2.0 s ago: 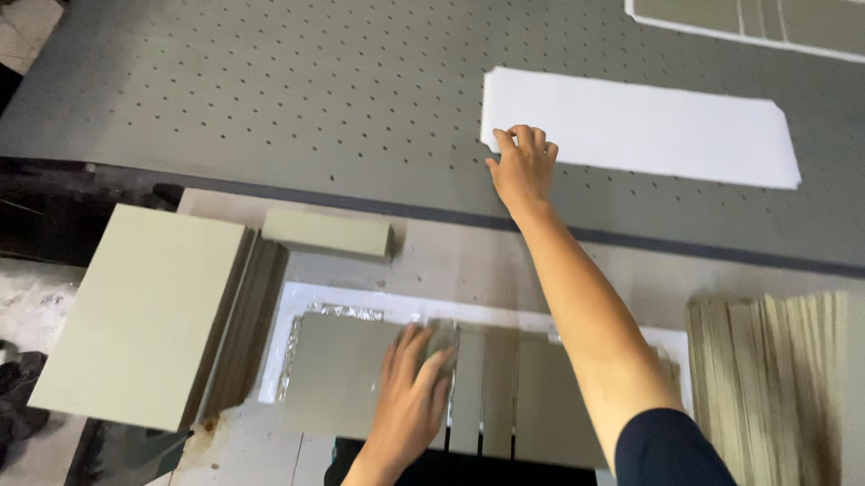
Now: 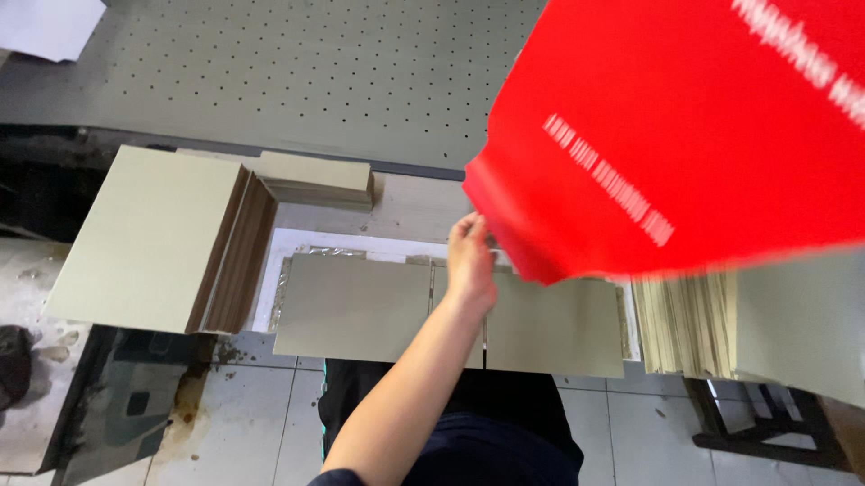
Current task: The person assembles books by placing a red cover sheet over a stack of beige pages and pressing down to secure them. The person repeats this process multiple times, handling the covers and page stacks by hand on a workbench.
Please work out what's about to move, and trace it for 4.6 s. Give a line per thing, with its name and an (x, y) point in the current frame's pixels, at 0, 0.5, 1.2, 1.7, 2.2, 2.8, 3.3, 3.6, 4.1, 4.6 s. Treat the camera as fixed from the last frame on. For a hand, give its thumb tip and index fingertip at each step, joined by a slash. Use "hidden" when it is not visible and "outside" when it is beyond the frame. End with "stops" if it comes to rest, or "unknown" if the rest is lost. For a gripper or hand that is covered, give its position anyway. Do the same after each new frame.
red cover sheet with white back: (730, 115) (485, 177) (448, 302) (458, 328) stops

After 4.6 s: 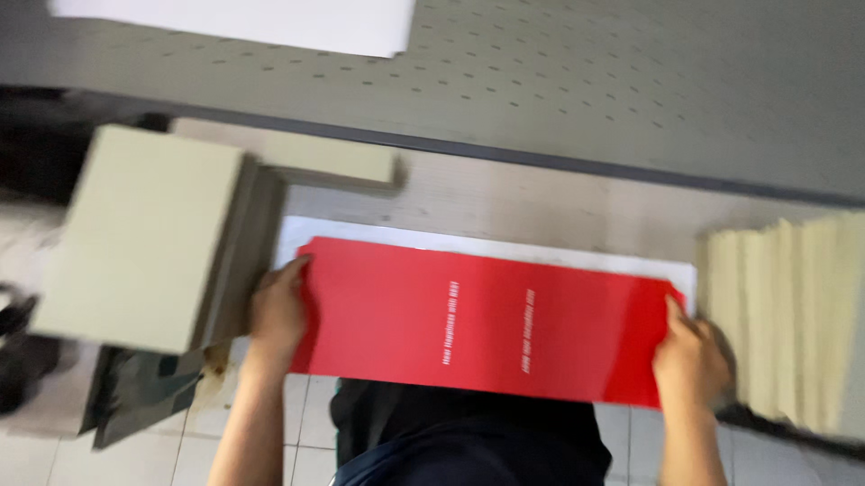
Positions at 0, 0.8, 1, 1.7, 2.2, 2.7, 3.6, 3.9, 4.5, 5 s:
left hand: (285, 295)/(307, 256) (296, 280)/(306, 259) (300, 284)/(303, 263) (379, 272)/(336, 231) (463, 288)/(458, 246) (482, 312)/(484, 271) (479, 310)/(481, 273) (391, 310)/(368, 270) (461, 336)/(451, 297) (359, 318)/(332, 276)
right hand: (678, 342)/(667, 300) (669, 324)/(666, 302) (684, 317)/(693, 289) (594, 295)/(628, 264) (554, 269)/(585, 241) (509, 325)/(528, 288) (508, 319)/(530, 284) (584, 326)/(623, 300) (515, 325)/(540, 291) (597, 330)/(632, 298)

